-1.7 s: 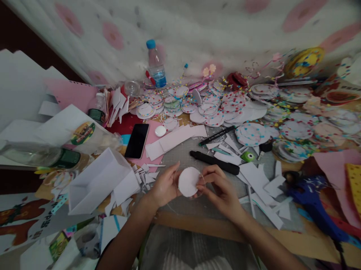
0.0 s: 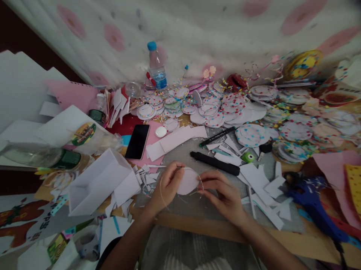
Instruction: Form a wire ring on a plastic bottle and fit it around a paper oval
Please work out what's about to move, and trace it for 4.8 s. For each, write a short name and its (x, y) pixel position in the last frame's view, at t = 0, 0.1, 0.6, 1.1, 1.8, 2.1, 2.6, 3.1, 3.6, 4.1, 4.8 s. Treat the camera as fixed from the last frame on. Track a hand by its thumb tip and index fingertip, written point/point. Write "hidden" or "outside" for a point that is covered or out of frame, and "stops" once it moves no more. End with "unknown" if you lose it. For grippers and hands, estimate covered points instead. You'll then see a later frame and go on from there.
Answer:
white paper oval: (188, 181) (188, 182) (189, 184) (190, 182) (190, 186) (191, 188) (192, 183) (194, 182) (193, 181) (185, 196) (181, 193)
thin wire ring: (179, 194) (182, 192) (187, 195) (186, 190) (185, 192) (185, 193) (190, 186) (192, 186) (191, 188) (184, 193) (178, 196)
left hand: (183, 170)/(185, 168) (182, 170)/(185, 169) (181, 172)/(187, 172) (183, 171)/(188, 170) (186, 173)/(190, 174) (187, 175)/(191, 175) (180, 170)/(189, 174) (182, 176)/(191, 179) (186, 180)/(190, 184) (181, 201)/(182, 205) (175, 196)/(179, 201)
right hand: (201, 191)/(199, 190) (201, 191)/(198, 190) (201, 192)/(200, 191) (200, 187)/(199, 175) (198, 194)/(193, 175) (197, 198)/(192, 177) (201, 194)/(197, 172) (202, 192)/(199, 171) (201, 191)/(198, 171) (193, 200)/(182, 183) (187, 199)/(182, 178)

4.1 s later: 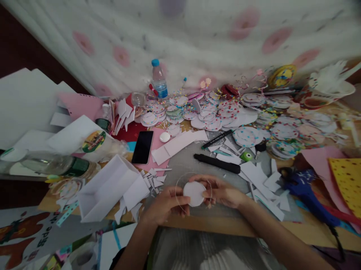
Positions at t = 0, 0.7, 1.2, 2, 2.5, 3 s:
white paper oval: (194, 194) (190, 191) (207, 185) (186, 196) (179, 189) (186, 190)
left hand: (192, 197)/(192, 203) (185, 194)/(188, 199) (173, 179)/(176, 176) (177, 180)/(193, 183) (170, 180)/(181, 173) (177, 182)/(186, 176)
right hand: (203, 196)/(190, 182) (196, 196)/(190, 178) (213, 187)/(209, 172) (206, 199)/(202, 186) (308, 198)/(321, 197) unknown

